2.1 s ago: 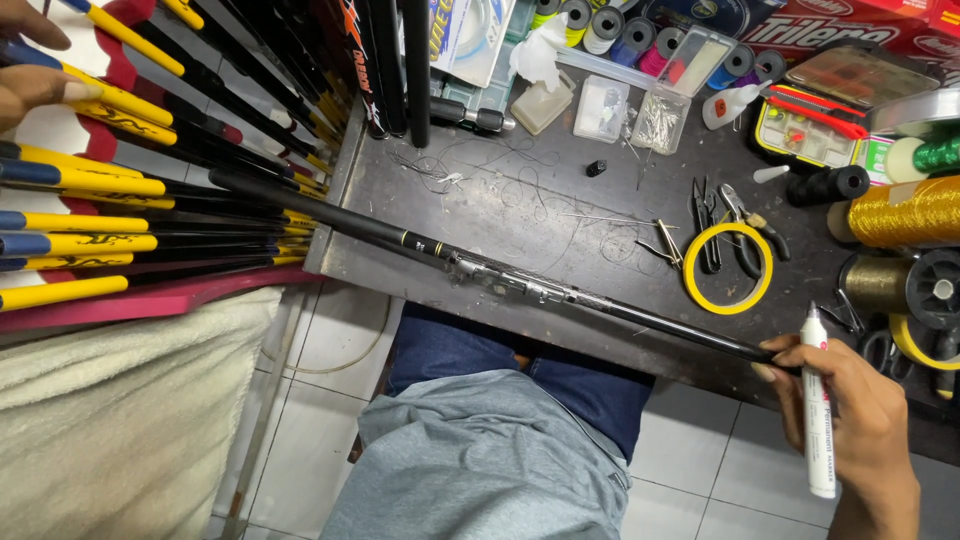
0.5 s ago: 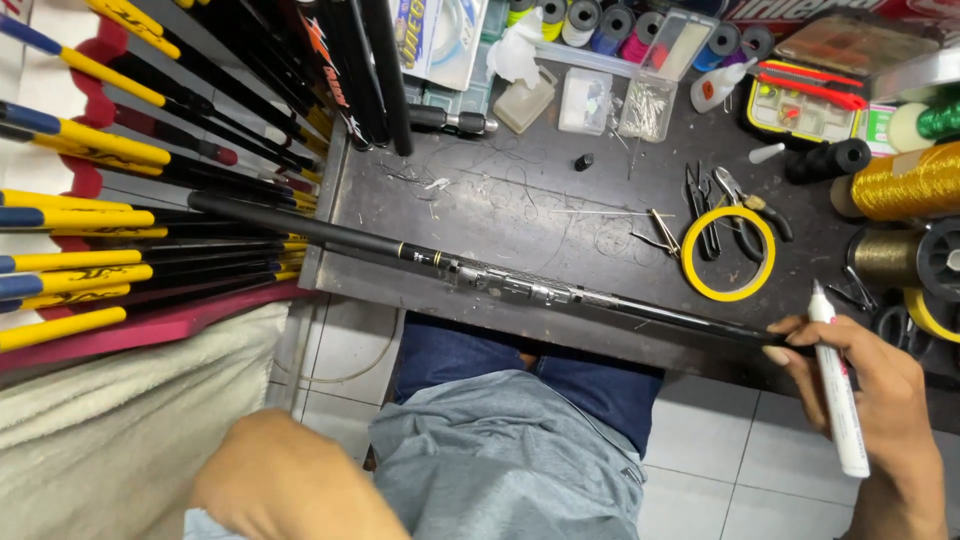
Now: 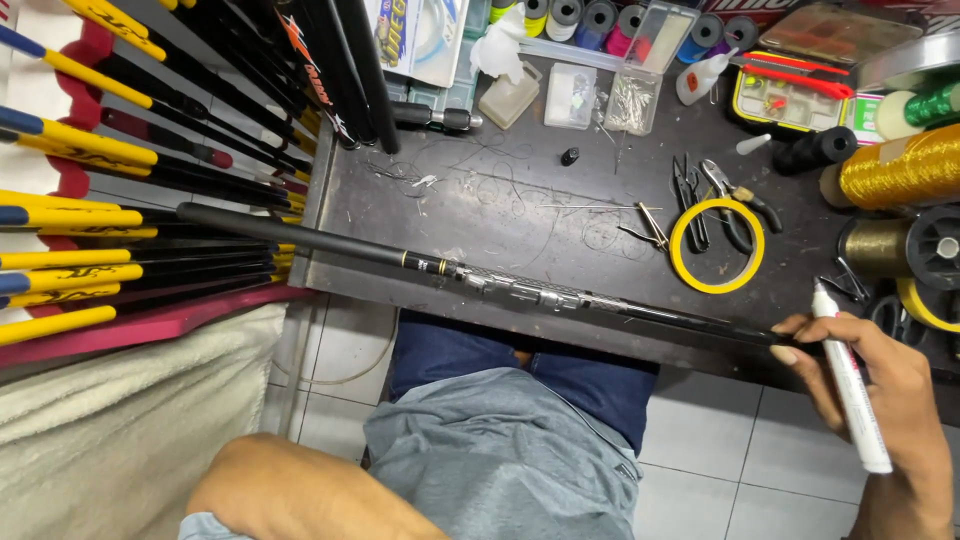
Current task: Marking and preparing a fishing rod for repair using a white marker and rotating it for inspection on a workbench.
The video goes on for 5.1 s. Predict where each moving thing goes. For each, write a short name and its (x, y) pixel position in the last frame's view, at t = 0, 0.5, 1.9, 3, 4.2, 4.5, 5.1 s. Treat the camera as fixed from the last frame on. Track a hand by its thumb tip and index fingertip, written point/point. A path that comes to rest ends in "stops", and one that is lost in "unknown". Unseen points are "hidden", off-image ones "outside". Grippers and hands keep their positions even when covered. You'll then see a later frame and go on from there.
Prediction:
black telescopic fishing rod: (507, 287) (532, 330) (587, 342) (520, 324) (513, 329) (523, 312) (518, 309)
white marker pen: (852, 378) (911, 406) (659, 342) (693, 239) (725, 221) (739, 205) (728, 219)
right hand: (783, 354)/(807, 338) (827, 381)/(848, 359) (602, 343)/(607, 321) (652, 208)/(650, 200) (644, 223)/(699, 188) (674, 185)/(735, 171) (647, 205)/(720, 183)

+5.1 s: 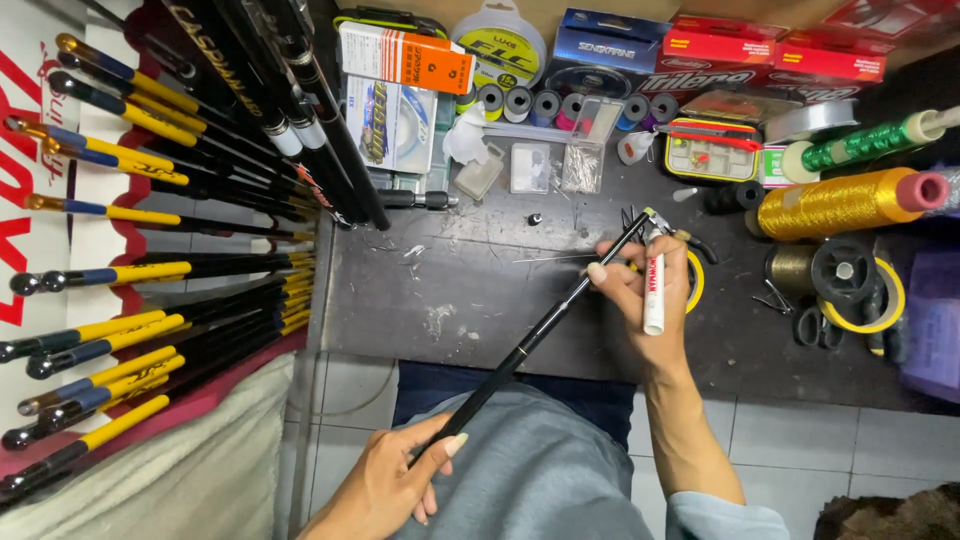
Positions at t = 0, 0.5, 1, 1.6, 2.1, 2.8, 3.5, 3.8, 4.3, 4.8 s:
black telescopic fishing rod: (502, 372) (509, 380) (509, 369) (487, 361) (469, 365) (466, 365) (475, 370) (485, 378) (509, 397) (517, 419)
white marker pen: (655, 287) (669, 308) (687, 302) (632, 272) (638, 256) (640, 246) (650, 256) (671, 262) (693, 274) (699, 290)
left hand: (458, 443)/(473, 432) (473, 436)/(486, 406) (478, 412)/(478, 383) (480, 379)/(484, 358) (469, 381)/(455, 366) (465, 381)/(445, 375) (472, 387)/(460, 372) (482, 395)/(469, 380) (509, 415)/(495, 400) (512, 445)/(495, 435)
right hand: (595, 277)/(647, 259) (615, 283)/(648, 272) (660, 266)/(688, 274) (621, 256)/(623, 261) (619, 248)/(629, 248) (611, 244)/(629, 233) (616, 259)/(635, 233) (633, 266)/(653, 238) (656, 279)/(675, 251) (661, 297)/(690, 274)

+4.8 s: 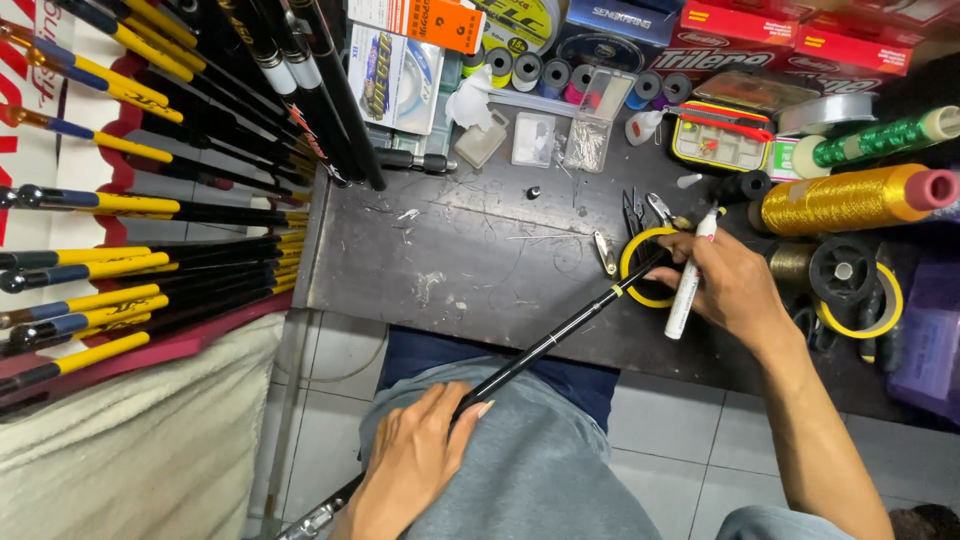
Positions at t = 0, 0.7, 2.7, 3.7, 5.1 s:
black telescopic fishing rod: (492, 386) (474, 400) (432, 344) (413, 282) (359, 268)
white marker pen: (690, 274) (767, 325) hidden (763, 346) (745, 331)
left hand: (483, 409)/(468, 399) (472, 421)/(451, 402) (553, 363)/(583, 354) (408, 288)/(397, 272) unknown
right hand: (652, 279)/(683, 257) (709, 315)/(763, 307) unknown

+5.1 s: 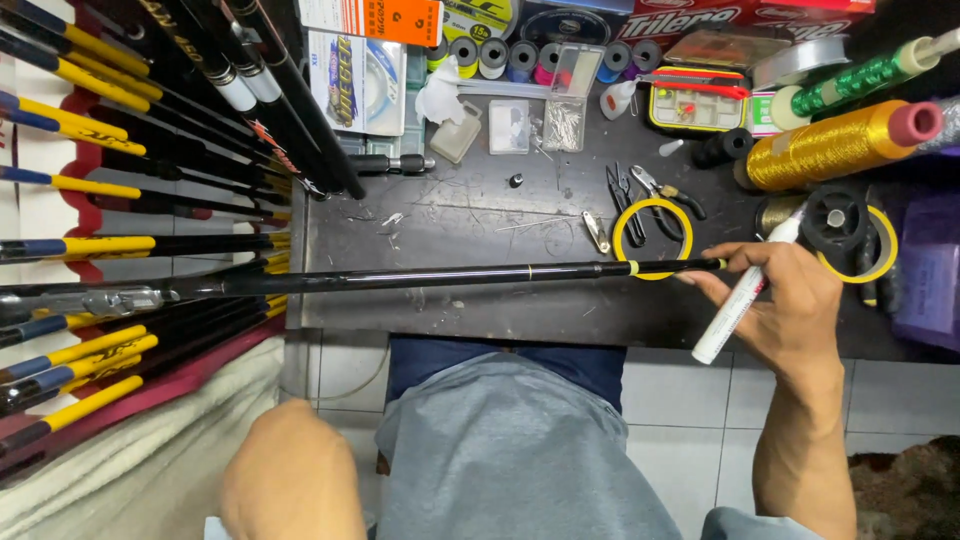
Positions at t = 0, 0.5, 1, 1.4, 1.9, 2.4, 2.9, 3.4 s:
black telescopic fishing rod: (345, 279) (341, 280) (337, 270) (350, 270) (360, 269) (373, 264) (390, 267) (399, 265)
white marker pen: (746, 289) (724, 288) (680, 271) (673, 269) (676, 265) (679, 263) (720, 275) (693, 269)
right hand: (688, 274)/(740, 267) (669, 278)/(719, 272) (640, 263)/(672, 261) (636, 261)/(667, 258) (636, 254)/(668, 250) (638, 252)/(670, 249) (720, 269)/(698, 217) (633, 262)/(629, 244)

